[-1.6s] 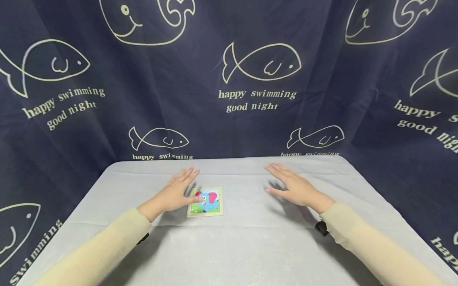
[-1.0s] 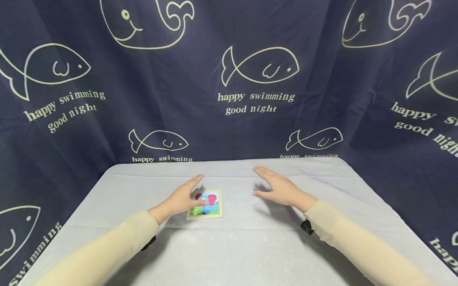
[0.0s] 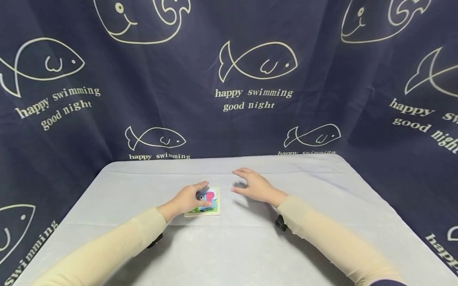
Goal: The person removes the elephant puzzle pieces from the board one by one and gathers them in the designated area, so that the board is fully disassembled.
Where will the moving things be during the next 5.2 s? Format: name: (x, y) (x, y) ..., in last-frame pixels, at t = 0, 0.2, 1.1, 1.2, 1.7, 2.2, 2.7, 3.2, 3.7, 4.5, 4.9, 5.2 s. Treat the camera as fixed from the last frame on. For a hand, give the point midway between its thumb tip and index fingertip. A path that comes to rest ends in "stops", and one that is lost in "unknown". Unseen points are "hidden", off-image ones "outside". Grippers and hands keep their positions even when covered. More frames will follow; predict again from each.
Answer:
white and pink corner puzzle piece: (213, 191) (213, 191) (213, 191) (213, 191) (213, 191) (213, 191) (213, 191) (213, 191) (213, 191) (212, 190) (213, 187) (217, 183)
right hand: (237, 181) (232, 182) (221, 191) (220, 193) (219, 195) (219, 195) (220, 195) (220, 195) (221, 193) (220, 189) (221, 185) (225, 181)

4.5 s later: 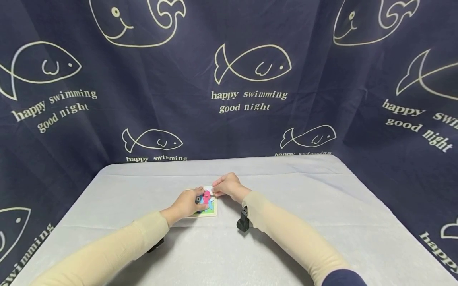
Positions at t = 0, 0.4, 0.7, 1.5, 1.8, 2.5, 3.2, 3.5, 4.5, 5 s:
white and pink corner puzzle piece: (208, 191) (210, 188) (213, 184) (227, 177) (232, 174) (249, 173) (266, 172) (271, 173) (275, 176) (275, 176)
right hand: (216, 190) (218, 186) (221, 182) (234, 175) (240, 172) (258, 171) (275, 170) (280, 172) (285, 172) (286, 171)

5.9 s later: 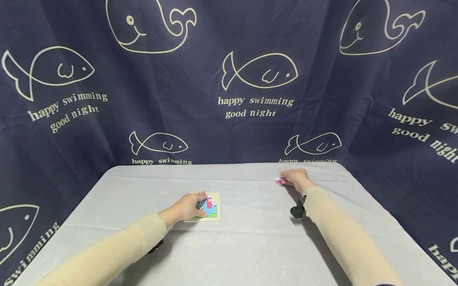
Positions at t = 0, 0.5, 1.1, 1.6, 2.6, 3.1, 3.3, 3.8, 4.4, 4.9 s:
right hand: (285, 175) (280, 176) (274, 175) (270, 177) (256, 178) (250, 180) (248, 180) (243, 181) (238, 183) (232, 187)

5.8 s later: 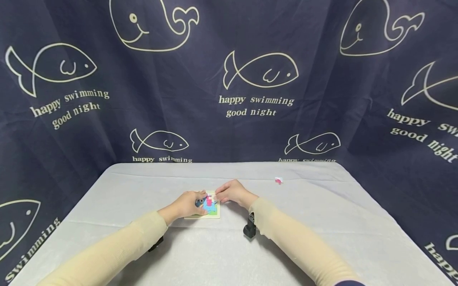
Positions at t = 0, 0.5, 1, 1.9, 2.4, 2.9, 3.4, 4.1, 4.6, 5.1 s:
pink and blue edge puzzle piece: (213, 203) (213, 203) (212, 203) (212, 201) (212, 202) (212, 201) (213, 198) (219, 188) (223, 185) (231, 184)
right hand: (219, 197) (218, 202) (219, 204) (219, 202) (218, 201) (219, 200) (219, 197) (225, 186) (231, 184) (238, 183)

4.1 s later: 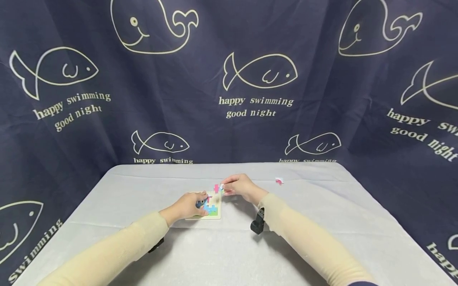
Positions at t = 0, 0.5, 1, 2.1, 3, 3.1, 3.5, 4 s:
pink and blue edge puzzle piece: (219, 188) (224, 186) (231, 185) (246, 186) (258, 186) (260, 186) (267, 189) (273, 189)
right hand: (226, 187) (231, 184) (238, 184) (254, 185) (266, 186) (267, 186) (274, 188) (282, 188)

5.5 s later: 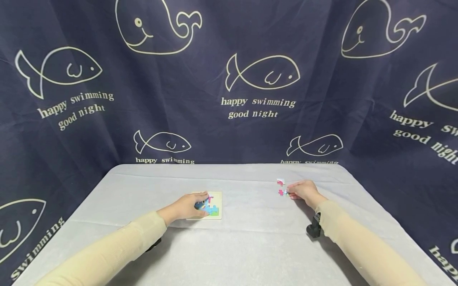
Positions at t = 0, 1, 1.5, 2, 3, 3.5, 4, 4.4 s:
right hand: (292, 191) (291, 187) (284, 184) (278, 182) (263, 182) (255, 182) (249, 183) (244, 184)

